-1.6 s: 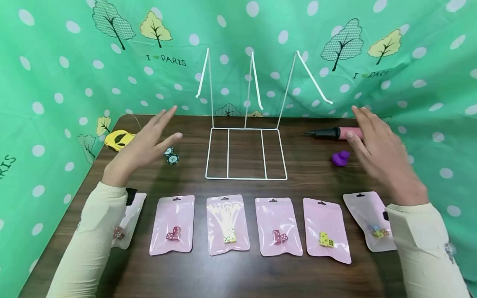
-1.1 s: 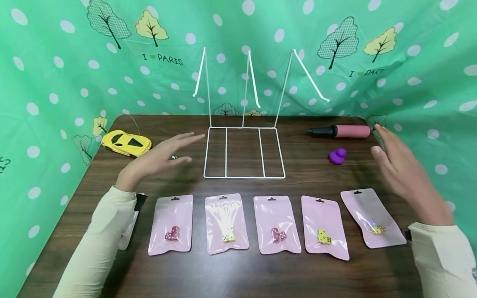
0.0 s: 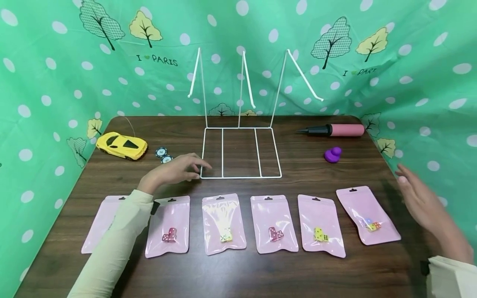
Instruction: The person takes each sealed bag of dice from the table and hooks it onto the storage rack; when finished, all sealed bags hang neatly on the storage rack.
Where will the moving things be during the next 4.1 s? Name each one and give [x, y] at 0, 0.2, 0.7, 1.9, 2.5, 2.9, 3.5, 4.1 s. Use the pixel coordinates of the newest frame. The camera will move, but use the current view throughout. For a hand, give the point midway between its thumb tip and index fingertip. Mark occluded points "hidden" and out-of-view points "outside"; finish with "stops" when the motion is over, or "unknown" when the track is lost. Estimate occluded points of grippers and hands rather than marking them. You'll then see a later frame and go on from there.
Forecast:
pink bag of multicolored dice: [367, 215] [367, 215] [367, 215] [364, 218] [368, 214] [372, 196] [339, 174] [293, 169]
right hand: [408, 171] [407, 178] [400, 189] [382, 206] [386, 203] [395, 183] [366, 161] [323, 157]

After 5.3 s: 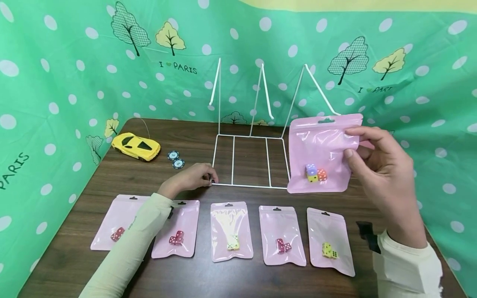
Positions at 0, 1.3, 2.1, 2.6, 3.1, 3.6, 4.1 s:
pink bag of multicolored dice: [322, 154] [326, 147] [313, 123] [304, 104] [303, 98] [304, 96] [303, 93]
right hand: [356, 142] [357, 136] [339, 113] [328, 96] [327, 89] [327, 93] [335, 104]

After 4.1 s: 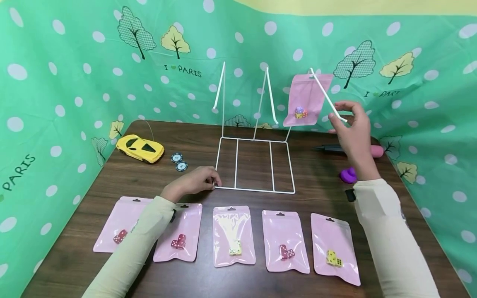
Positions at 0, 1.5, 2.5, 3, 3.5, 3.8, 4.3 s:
right hand: [341, 108] [447, 173] [395, 225] [380, 237] [369, 235] [363, 234] [356, 236]

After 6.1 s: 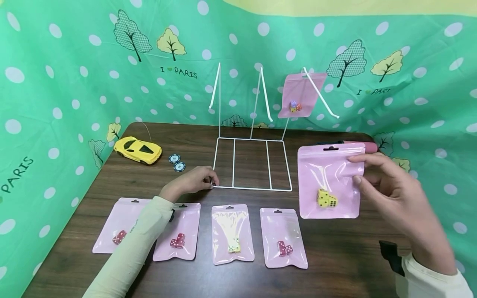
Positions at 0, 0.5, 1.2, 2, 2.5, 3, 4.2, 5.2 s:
pink bag of yellow dice: [330, 180] [334, 158] [326, 151] [313, 126] [306, 112] [304, 102] [302, 98] [302, 98]
right hand: [361, 172] [366, 148] [356, 139] [339, 117] [331, 103] [327, 93] [376, 109] [363, 199]

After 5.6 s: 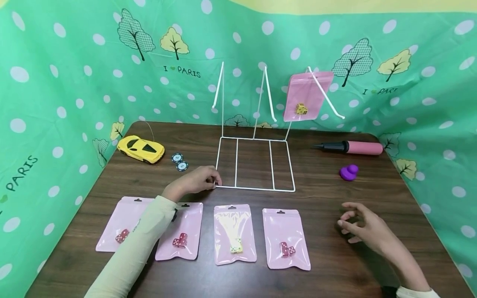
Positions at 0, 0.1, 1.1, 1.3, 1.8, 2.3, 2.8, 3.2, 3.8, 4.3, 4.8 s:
pink bag of red dice: [285, 238] [285, 238] [284, 239] [284, 240] [281, 241] [283, 241] [285, 236] [286, 221] [270, 185] [279, 156] [277, 156]
right hand: [349, 214] [342, 219] [305, 228] [306, 229] [304, 228] [302, 233] [303, 226] [308, 213] [299, 178] [309, 147] [305, 146]

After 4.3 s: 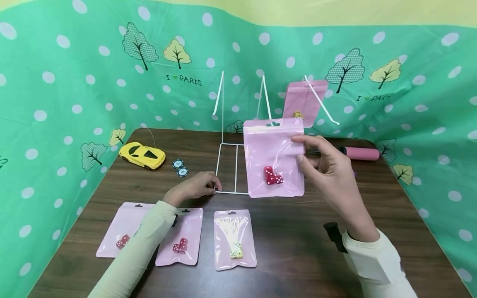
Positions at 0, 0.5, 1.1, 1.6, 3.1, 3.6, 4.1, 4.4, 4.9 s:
pink bag of red dice: [274, 158] [273, 158] [268, 145] [264, 120] [261, 103] stops
left hand: [225, 192] [225, 193] [224, 192] [224, 192] [226, 194] [223, 194] [181, 189] [154, 190] [130, 216]
right hand: [303, 150] [301, 149] [293, 136] [287, 113] [309, 123] [301, 177] [298, 192] stops

